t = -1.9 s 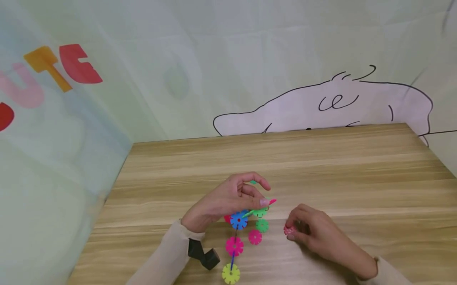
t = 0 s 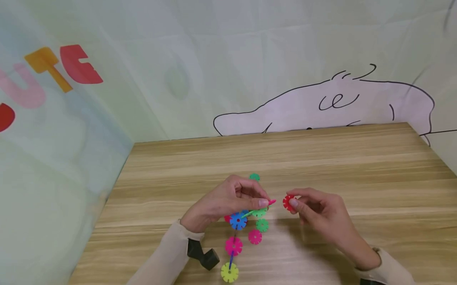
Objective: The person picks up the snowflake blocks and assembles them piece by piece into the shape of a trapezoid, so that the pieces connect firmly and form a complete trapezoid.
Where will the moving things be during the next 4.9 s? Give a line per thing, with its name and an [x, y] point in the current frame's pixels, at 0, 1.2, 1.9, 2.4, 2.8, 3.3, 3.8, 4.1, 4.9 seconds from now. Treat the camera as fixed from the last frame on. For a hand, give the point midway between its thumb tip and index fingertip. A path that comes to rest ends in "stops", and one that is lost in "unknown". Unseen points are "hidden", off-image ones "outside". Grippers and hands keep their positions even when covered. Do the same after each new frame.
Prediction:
multicolored snowflake block chain: [239, 221] [241, 222] [241, 224] [241, 223] [234, 225] [229, 223] [226, 222] [225, 221] [220, 221]
red snowflake block: [290, 203] [283, 202] [281, 205] [278, 203] [273, 203] [267, 200] [264, 199] [263, 198] [258, 196]
left hand: [259, 202] [261, 205] [262, 209] [263, 199] [261, 200] [256, 197] [252, 196] [251, 195] [246, 193]
right hand: [280, 199] [273, 198] [270, 199] [271, 196] [271, 196] [264, 191] [258, 195] [257, 197] [257, 199]

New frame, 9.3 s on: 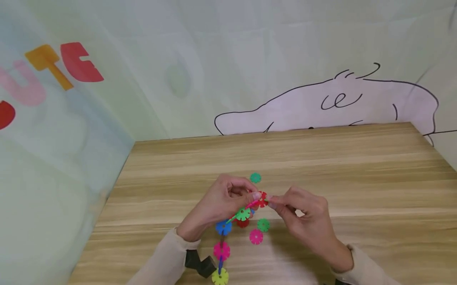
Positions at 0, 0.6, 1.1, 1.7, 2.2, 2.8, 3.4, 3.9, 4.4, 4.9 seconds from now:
multicolored snowflake block chain: [224, 227] [221, 225] [223, 224] [225, 224] [225, 225] [227, 226] [233, 229] [236, 229] [244, 238] [240, 246]
red snowflake block: [261, 199] [258, 198] [256, 194] [255, 191] [252, 191] [256, 192] [261, 193] [261, 195] [258, 206] [250, 211]
light green snowflake block: hidden [269, 199] [268, 196] [267, 190] [265, 187] [269, 191] [271, 193] [271, 193] hidden hidden
green snowflake block: [263, 226] [263, 226] [263, 226] [264, 226] [279, 199] [282, 193] [283, 193] [283, 194] [277, 194] [271, 198]
left hand: [251, 197] [249, 195] [247, 191] [246, 184] [246, 182] [250, 185] [254, 189] [255, 190] stops
right hand: [260, 203] [258, 202] [251, 213] [252, 227] [264, 193] [269, 187] [270, 187] [271, 187] [268, 186] [265, 188]

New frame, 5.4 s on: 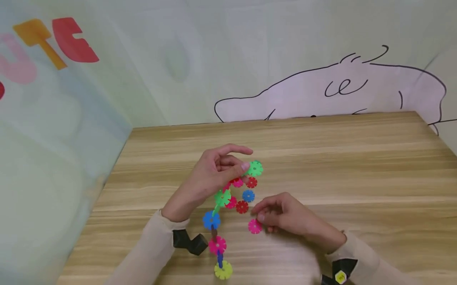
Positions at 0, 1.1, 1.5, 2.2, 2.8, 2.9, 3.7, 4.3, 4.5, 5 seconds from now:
multicolored snowflake block chain: [217, 209] [223, 212] [222, 212] [225, 214] [230, 224] [231, 224] [228, 212] [222, 213] [223, 216] [220, 211]
red snowflake block: hidden [237, 183] [237, 183] hidden hidden hidden hidden [230, 186] [229, 190] [226, 186]
green snowflake block: [255, 169] [259, 170] [259, 170] [264, 178] [266, 185] [267, 187] [262, 175] [251, 176] [249, 178] [246, 173]
pink snowflake block: [255, 226] [261, 207] [270, 190] [279, 177] [278, 183] [277, 185] [270, 170] [259, 169] [258, 169] [256, 165]
left hand: [242, 160] [245, 164] [245, 165] [251, 171] [257, 179] [257, 181] [250, 169] [244, 164] [243, 165] [238, 160]
right hand: [247, 214] [250, 206] [260, 190] [270, 177] [270, 185] [271, 187] [262, 172] [251, 170] [250, 171] [254, 163]

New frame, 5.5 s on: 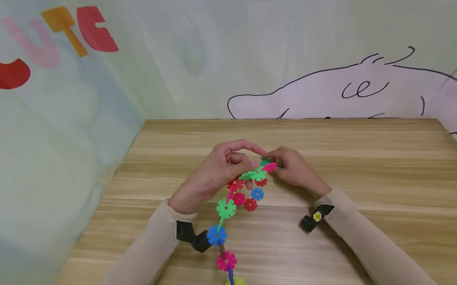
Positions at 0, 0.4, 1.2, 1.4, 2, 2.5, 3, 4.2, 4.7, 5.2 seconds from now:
multicolored snowflake block chain: [226, 209] [226, 208] [228, 210] [228, 210] [229, 210] [231, 210] [229, 208] [238, 220] [234, 225] [237, 226]
red snowflake block: [235, 184] [235, 185] [237, 186] [237, 186] [238, 187] [240, 189] [238, 187] [238, 196] [233, 197] [234, 198]
light green snowflake block: [248, 176] [248, 176] [249, 177] [249, 177] [249, 178] [251, 180] [249, 178] [245, 186] stops
green snowflake block: [259, 173] [260, 174] [261, 176] [261, 176] [261, 176] [262, 179] [261, 177] [255, 180] stops
pink snowflake block: [270, 168] [271, 168] [271, 170] [272, 169] [272, 170] [272, 172] [271, 170] [263, 172] stops
teal snowflake block: [265, 163] [271, 163] [280, 169] [284, 162] [283, 166] [282, 169] [284, 164] [274, 163] stops
right hand: [259, 163] [262, 164] [270, 163] [272, 158] [271, 162] [270, 164] [270, 161] [267, 155] [257, 178] [254, 182]

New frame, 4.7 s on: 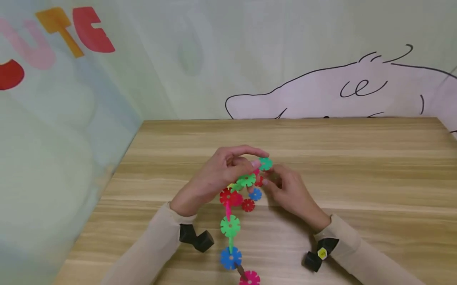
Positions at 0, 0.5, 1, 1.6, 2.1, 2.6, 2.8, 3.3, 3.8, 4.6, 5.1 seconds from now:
multicolored snowflake block chain: [230, 226] [233, 227] [234, 228] [236, 229] [239, 230] [246, 229] [246, 227] [248, 229] [260, 230] [278, 235] [277, 239]
red snowflake block: [228, 197] [230, 198] [230, 199] [232, 201] [235, 202] [238, 201] [238, 200] [238, 201] [248, 204] [261, 211] [257, 219]
light green snowflake block: [236, 187] [238, 188] [238, 188] [240, 191] [242, 190] [244, 190] [243, 189] [244, 190] [252, 193] [262, 197] [257, 206]
green snowflake block: [248, 180] [249, 180] [249, 181] [251, 182] [252, 183] [252, 181] [251, 179] [250, 180] [256, 181] [262, 185] [255, 192]
teal snowflake block: [265, 164] [266, 164] [266, 164] [267, 165] [269, 165] [266, 163] [263, 161] [261, 162] [262, 163] [262, 165] [253, 167]
red snowflake block: [259, 181] [259, 181] [264, 184] [264, 184] [271, 177] [276, 168] [274, 168] [270, 172] [270, 172] [268, 170] [261, 175]
left hand: [254, 161] [255, 160] [255, 161] [256, 162] [257, 163] [256, 160] [254, 158] [253, 159] [256, 161] [252, 163] [245, 164]
right hand: [254, 178] [251, 182] [253, 183] [255, 184] [261, 176] [266, 164] [266, 164] [263, 167] [263, 169] [260, 172] [258, 172]

